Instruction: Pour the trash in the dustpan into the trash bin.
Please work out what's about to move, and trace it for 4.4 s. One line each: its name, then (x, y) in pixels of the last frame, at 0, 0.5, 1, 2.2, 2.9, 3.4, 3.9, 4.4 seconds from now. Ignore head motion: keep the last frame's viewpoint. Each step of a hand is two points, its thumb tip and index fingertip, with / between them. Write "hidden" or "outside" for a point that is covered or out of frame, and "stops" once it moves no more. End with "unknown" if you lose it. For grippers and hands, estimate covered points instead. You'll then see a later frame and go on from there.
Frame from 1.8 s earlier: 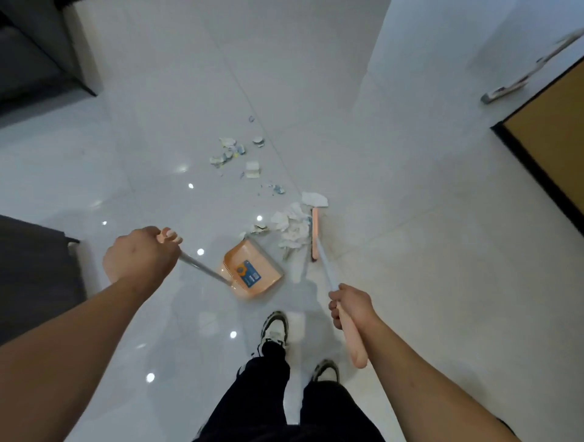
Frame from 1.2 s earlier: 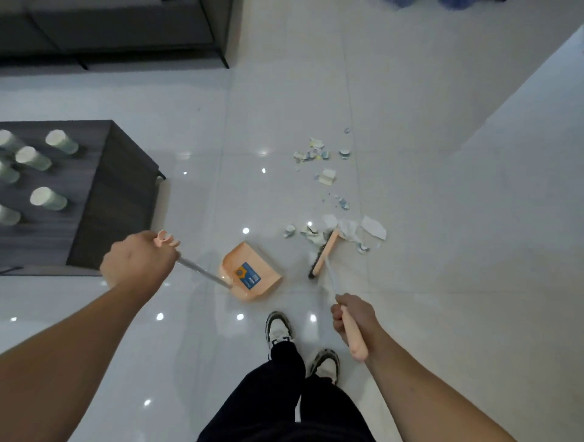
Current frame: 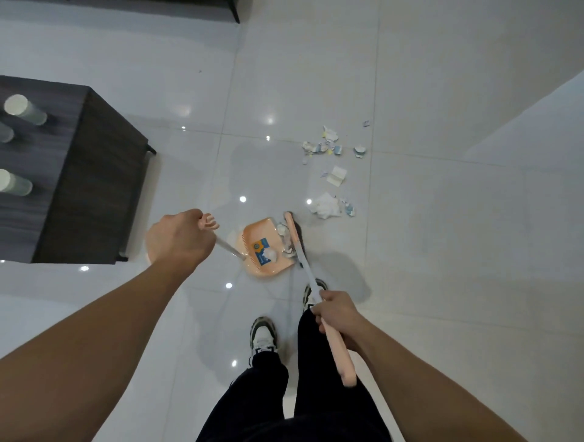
peach long-handled dustpan: (266, 247) (238, 267) (226, 273) (299, 179) (294, 93) (307, 64) (293, 77) (260, 101)
peach broom with grey shaft: (306, 266) (319, 271) (282, 280) (334, 208) (390, 101) (371, 89) (323, 102) (355, 127)
pile of paper scraps: (286, 241) (277, 240) (238, 263) (290, 183) (292, 100) (307, 69) (289, 82) (255, 108)
left hand: (200, 231)/(194, 238) (162, 247)/(156, 256) (157, 266)/(152, 273) (236, 160)/(234, 167) (229, 77)/(225, 77) (244, 43)/(241, 43) (231, 54)/(229, 56) (192, 78)/(185, 79)
right hand: (315, 313)/(318, 301) (333, 306)/(332, 294) (310, 308)/(307, 293) (364, 231)/(358, 220) (398, 125)/(402, 121) (376, 109)/(377, 107) (341, 123)/(339, 120) (351, 152)/(356, 142)

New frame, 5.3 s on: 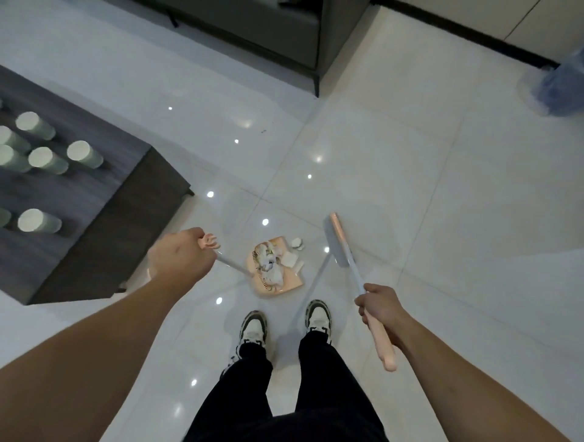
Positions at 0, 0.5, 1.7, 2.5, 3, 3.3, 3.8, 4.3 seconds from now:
peach long-handled dustpan: (274, 267) (263, 274) (191, 332) (190, 330) (204, 343) (212, 362) (229, 440) outside
peach broom with grey shaft: (354, 271) (310, 291) (263, 333) (265, 254) (262, 278) (268, 300) (252, 318) outside
pile of paper scraps: (269, 264) (259, 274) (193, 329) (192, 328) (206, 344) (214, 360) (229, 432) outside
left hand: (204, 251)/(197, 252) (203, 277)/(199, 282) (124, 359)/(124, 364) (118, 398)/(121, 401) (163, 435)/outside outside outside outside
right hand: (360, 308)/(368, 297) (337, 313)/(328, 304) (302, 350)/(292, 338) (295, 272)/(291, 258) (298, 280)/(284, 274) (304, 286)/(288, 278) (291, 313)/(286, 301) (269, 422)/(263, 430)

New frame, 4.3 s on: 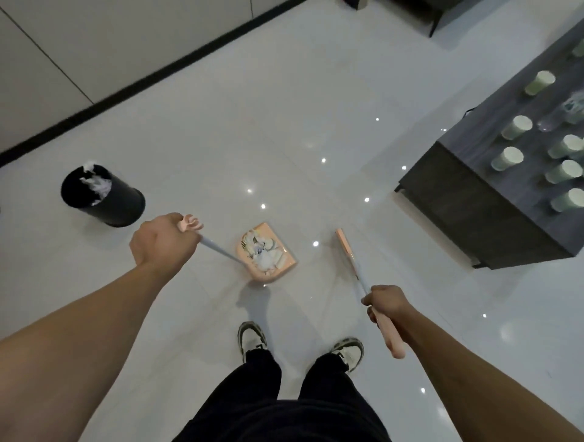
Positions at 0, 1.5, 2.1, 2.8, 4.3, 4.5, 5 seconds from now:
peach long-handled dustpan: (265, 252) outside outside outside outside (12, 144) outside
peach broom with grey shaft: (360, 276) (108, 124) (94, 124) (70, 135) (84, 91) (85, 86) (87, 74)
pile of paper scraps: (262, 251) outside outside (98, 193) stops
left hand: (193, 232)/(185, 236) outside outside outside outside outside outside
right hand: (368, 306)/(374, 303) (130, 134)/(136, 132) (121, 137)/(126, 130) (97, 145)/(110, 143) (113, 94)/(110, 91) (116, 85)/(111, 88) (126, 65)/(112, 70)

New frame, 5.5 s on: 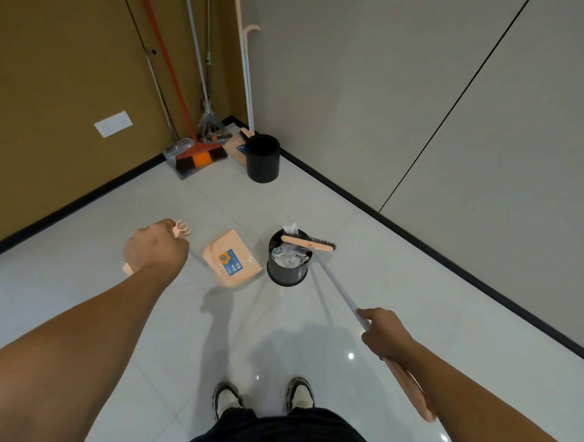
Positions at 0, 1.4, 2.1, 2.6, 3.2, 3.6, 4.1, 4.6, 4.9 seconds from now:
peach long-handled dustpan: (232, 259) (212, 246) (193, 236) (206, 214) (212, 207) (199, 207) (179, 151) (201, 164) (216, 173)
peach broom with grey shaft: (340, 289) (302, 265) (292, 231) (279, 177) (237, 185) (224, 175) (215, 177) (230, 214) (251, 239)
left hand: (178, 237)/(174, 237) (162, 221)/(158, 220) (146, 211)/(141, 212) (166, 193)/(159, 191) (163, 184)/(159, 186) (153, 182)/(148, 185) (144, 117)/(141, 112) (176, 150)/(178, 151) (178, 155)/(183, 164)
right hand: (372, 334)/(362, 319) (331, 307)/(327, 303) (315, 267)/(318, 252) (291, 205)/(293, 205) (260, 209)/(259, 208) (241, 208)/(242, 204) (229, 219)/(242, 216) (240, 259)/(261, 256) (256, 280)/(277, 276)

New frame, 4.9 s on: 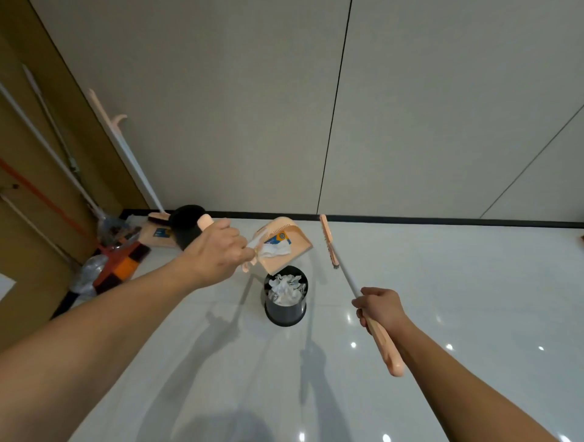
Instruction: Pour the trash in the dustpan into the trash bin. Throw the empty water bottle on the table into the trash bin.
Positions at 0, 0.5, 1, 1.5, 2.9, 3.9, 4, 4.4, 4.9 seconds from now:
peach long-handled dustpan: (281, 244) (321, 250) (368, 236) (401, 215) (393, 146) (361, 236) stops
peach broom with grey shaft: (347, 275) (346, 273) (371, 263) (403, 214) (373, 183) (357, 163) stops
left hand: (222, 254)/(235, 259) (263, 269)/(276, 271) (322, 220)/(327, 222) (396, 165)/(399, 158) (364, 138)/(359, 133) (503, 148)/(508, 143) (541, 161)/(549, 156) outside outside
right hand: (356, 308)/(360, 294) (389, 309)/(388, 295) (435, 273)/(426, 270) (460, 145)/(449, 153) (396, 114)/(391, 121) (517, 162)/(527, 167) (555, 176)/(567, 182) outside outside

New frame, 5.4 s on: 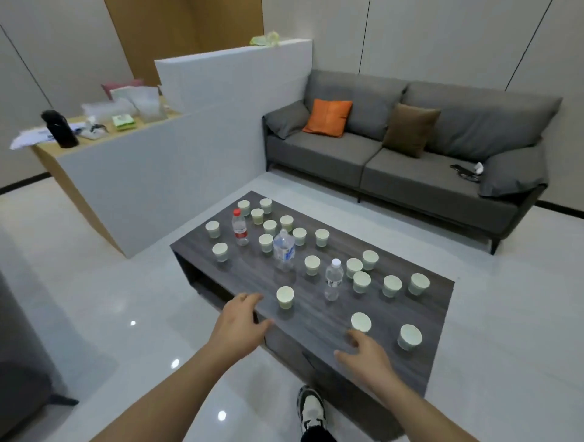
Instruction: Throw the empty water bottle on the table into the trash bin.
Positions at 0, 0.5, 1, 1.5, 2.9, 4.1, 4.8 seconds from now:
clear water bottle with white cap: (333, 280) (333, 280) (329, 277) (320, 277) hidden hidden hidden
uncapped clear bottle with blue label: (284, 250) (284, 250) (284, 250) (292, 240) hidden hidden hidden
left hand: (273, 316)/(260, 292) (279, 252)/(270, 243) (284, 237)/(279, 226) (285, 236)/(293, 226) unknown
right hand: (334, 352)/(345, 333) (327, 263)/(339, 259) (325, 268)/(326, 265) (318, 268)/(327, 266) unknown

